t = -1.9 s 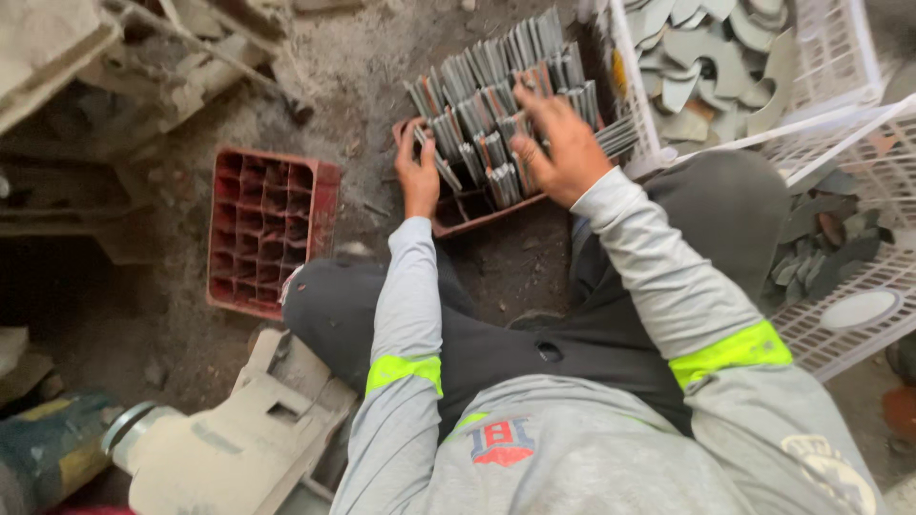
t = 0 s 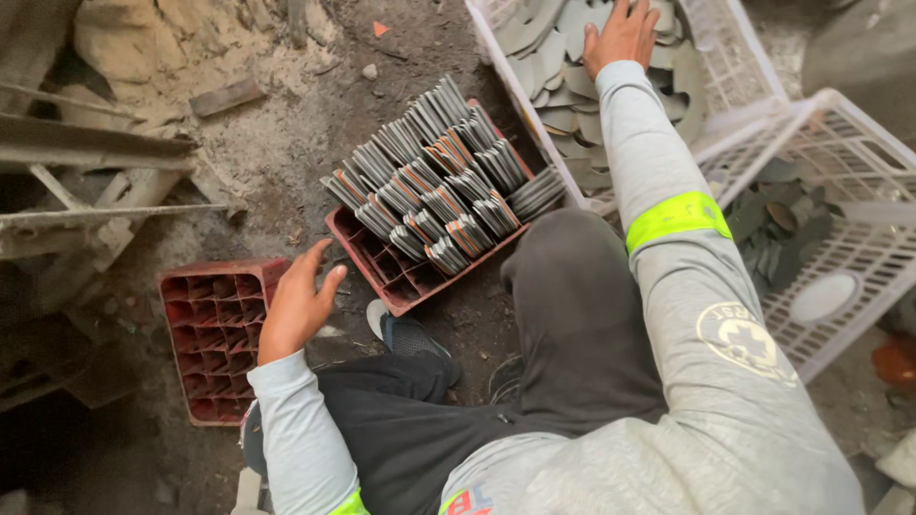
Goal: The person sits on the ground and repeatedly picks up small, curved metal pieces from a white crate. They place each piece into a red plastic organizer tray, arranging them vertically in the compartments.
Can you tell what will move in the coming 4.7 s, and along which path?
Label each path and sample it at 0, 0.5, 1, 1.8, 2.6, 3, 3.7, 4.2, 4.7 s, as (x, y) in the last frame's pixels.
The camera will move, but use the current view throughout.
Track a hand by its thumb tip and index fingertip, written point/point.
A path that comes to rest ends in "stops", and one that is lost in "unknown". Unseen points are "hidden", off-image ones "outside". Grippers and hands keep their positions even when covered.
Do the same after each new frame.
bunch of light gray curved plates: hidden (592, 23) (584, 42) (384, 278) (388, 291) (360, 281) (378, 278) (383, 285) (418, 289)
left hand: (344, 271)/(328, 240) (351, 277)/(335, 244) (397, 250)/(353, 205) (354, 260)/(341, 224) (354, 281)/(362, 235) (325, 259)/(318, 226) (351, 258)/(348, 225) (365, 270)/(362, 236) (384, 257)/(385, 239)
right hand: (587, 20)/outside (572, 34)/outside (598, 55)/(605, 21) (423, 325)/(424, 296) (410, 350)/(393, 318) (772, 196)/(773, 209) (617, 267)/(647, 263) (608, 246)/(627, 248) (640, 240)/(641, 242)

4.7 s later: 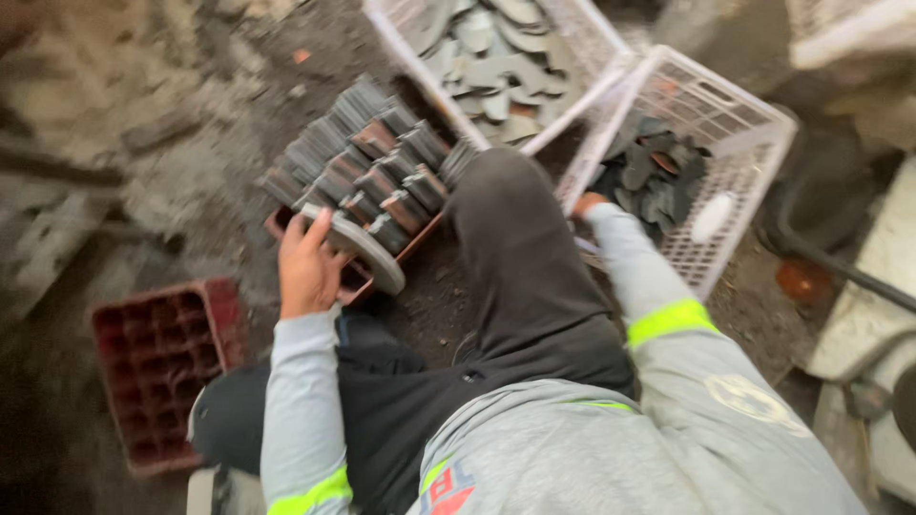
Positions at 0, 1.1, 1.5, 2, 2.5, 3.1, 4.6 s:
bunch of light gray curved plates: (358, 246) (346, 227) (319, 215) (310, 216) (313, 215) (332, 229) (313, 208)
dark gray curved plate: hidden (332, 203) (325, 210) (316, 212) (316, 217) (336, 226) hidden
left hand: (320, 214)/(320, 203) (295, 202)/(300, 192) (287, 201)/(297, 181) (282, 203)/(270, 175) (277, 204)/(275, 173) (320, 214)/(298, 199) (228, 247)/(205, 223)
right hand: (559, 202)/(562, 207) (359, 209)/(339, 188) (349, 240)/(322, 204) (349, 243)/(314, 206) (357, 262)/(308, 212) (369, 211)/(348, 177) (655, 178)/(664, 187)

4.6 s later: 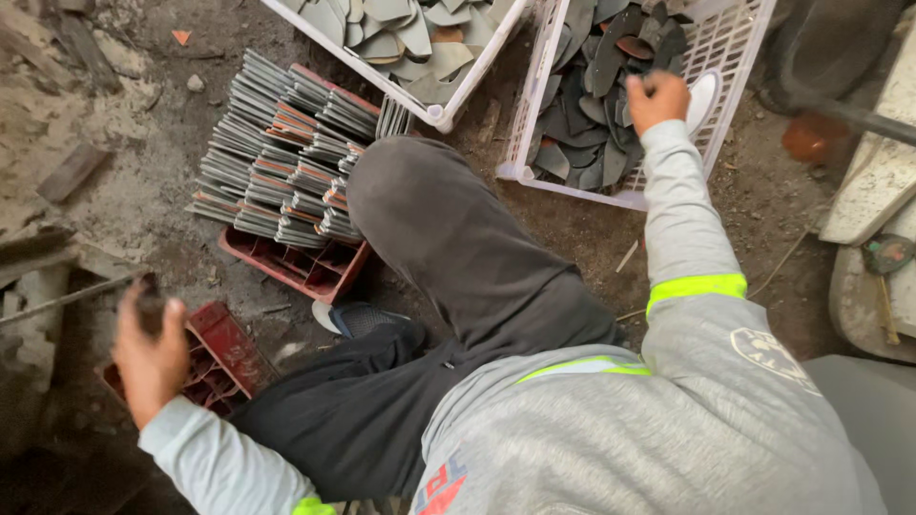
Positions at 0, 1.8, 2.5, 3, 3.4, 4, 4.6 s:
light gray hook-shaped plate: hidden outside (267, 165) (248, 233) (252, 228) (239, 246) (283, 210)
light gray hook-shaped plate: hidden outside (299, 160) (257, 198) (254, 226) (236, 243) (284, 135)
left hand: (181, 300)/(147, 282) (266, 281)/(239, 257) (226, 227)/(230, 173) (219, 245)/(183, 191) (233, 249)/(192, 196) (211, 263)/(187, 208) (218, 239)/(220, 210)
right hand: (624, 75)/(638, 83) outside (367, 206)/(340, 165) (304, 234)/(295, 207) (311, 259)/(277, 214) (314, 264)/(260, 254) (314, 154)/(310, 153)

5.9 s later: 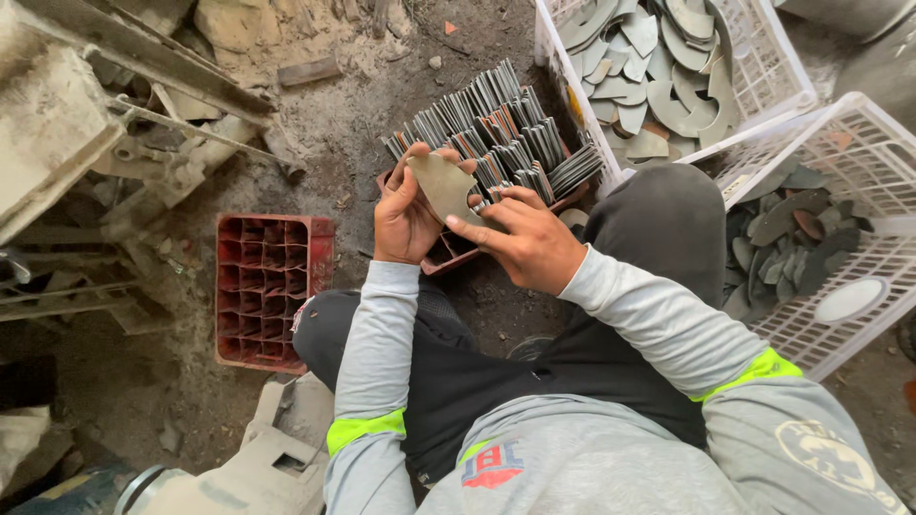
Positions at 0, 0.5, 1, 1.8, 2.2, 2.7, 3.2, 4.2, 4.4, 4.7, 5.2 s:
white plastic crate of dark pieces: (816, 232) (816, 232) (816, 232) (816, 232) (816, 232) (816, 232) (816, 232) (816, 232) (816, 232) (825, 227) (804, 212)
light gray hook-shaped plate: (445, 189) (446, 186) (442, 211) (487, 207) (482, 232) (461, 200) (455, 208) (445, 225) stops
light gray hook-shaped plate: (445, 186) (450, 182) (646, 66) hidden hidden hidden hidden hidden hidden hidden hidden
light gray crescent plate: hidden hidden hidden (642, 92) (484, 183) (462, 197) (458, 209) (448, 225) (453, 227) (449, 227) (445, 228)
dark gray curved plate: hidden hidden hidden hidden hidden hidden hidden hidden hidden (712, 240) (754, 167)
left hand: (405, 171)/(425, 147) (400, 162)/(414, 141) (405, 173)/(411, 156) (462, 177)/(464, 149) (438, 186)/(441, 145) (425, 171)/(440, 147) (410, 173)/(423, 144) (436, 199)/(436, 177) stops
right hand: (487, 245)/(448, 222) (489, 221)/(469, 185) (683, 53)/(685, 55) (669, 99)/(723, 25) (519, 195)/(530, 165) (487, 253)/(477, 197) (514, 237)/(524, 176) (720, 237)/(733, 234) (719, 246)/(728, 238) (692, 241)/(685, 234) (719, 178)/(714, 186)

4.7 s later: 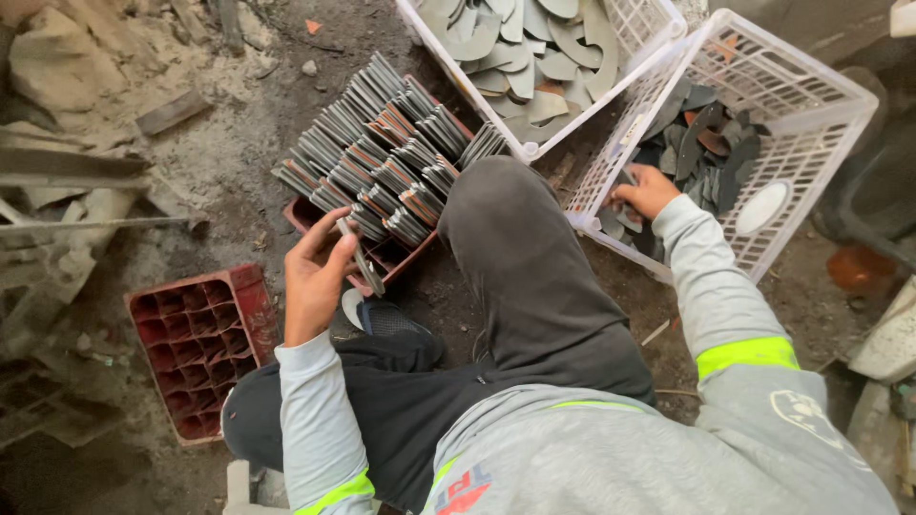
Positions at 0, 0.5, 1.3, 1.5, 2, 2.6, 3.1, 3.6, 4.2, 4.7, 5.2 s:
white plastic crate of dark pieces: (723, 150) (701, 139) (710, 133) stops
light gray hook-shaped plate: (361, 257) (356, 263) (385, 248) (360, 247) (324, 233) (313, 235) (300, 226) (338, 232) (357, 226) (359, 224) (329, 199)
light gray crescent plate: (362, 256) (358, 260) (393, 241) (367, 240) (331, 227) (320, 228) (308, 219) (341, 229) (361, 223) (363, 221) hidden
dark gray curved plate: (630, 183) (648, 104) (355, 206) (359, 198) (333, 221) (323, 228) (310, 221) (343, 226) (363, 221) (365, 219) hidden
left hand: (351, 236)/(345, 209) (345, 237)/(339, 208) (305, 208)/(313, 200) (304, 216)/(320, 200) (290, 215)/(294, 187) (279, 213)/(288, 191) (279, 216)/(266, 178) (324, 214)/(300, 194) (348, 221)/(326, 202) (364, 224)/(340, 204) (224, 230)/(208, 205)
right hand: (612, 190)/(605, 184) (620, 124)/(617, 131) (370, 218)/(366, 200) (368, 209)/(361, 192) (355, 246)/(321, 212) (354, 262)/(316, 227) (362, 260)/(310, 225) (376, 201)/(356, 157) (381, 223)/(369, 189) (382, 223)/(373, 183) (537, 16)/(521, 1)

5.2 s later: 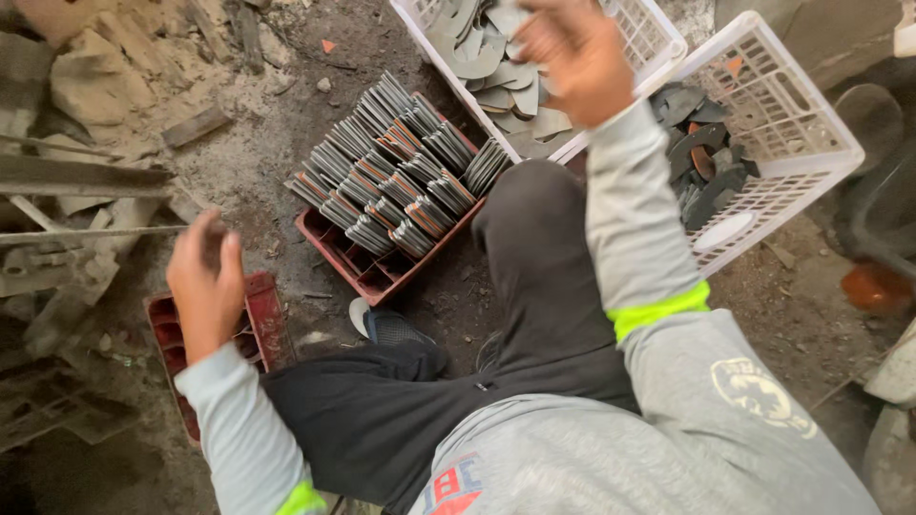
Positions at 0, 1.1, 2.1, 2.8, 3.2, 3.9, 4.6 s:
few gray curved metal plates: hidden (619, 9) outside (356, 173) (340, 222) (330, 221) (332, 230)
left hand: (235, 241)/(221, 217) (305, 265)/(291, 242) (320, 225)/(306, 199) (390, 227)/(356, 202) (308, 213)/(310, 185) (296, 216)/(306, 194) (285, 222)/(303, 192)
right hand: (533, 43)/(519, 28) (602, 47)/(598, 40) (534, 42)/(548, 18) (392, 195)/(388, 199) (371, 246)/(358, 221) (370, 247)/(341, 219) (373, 257)/(330, 225)

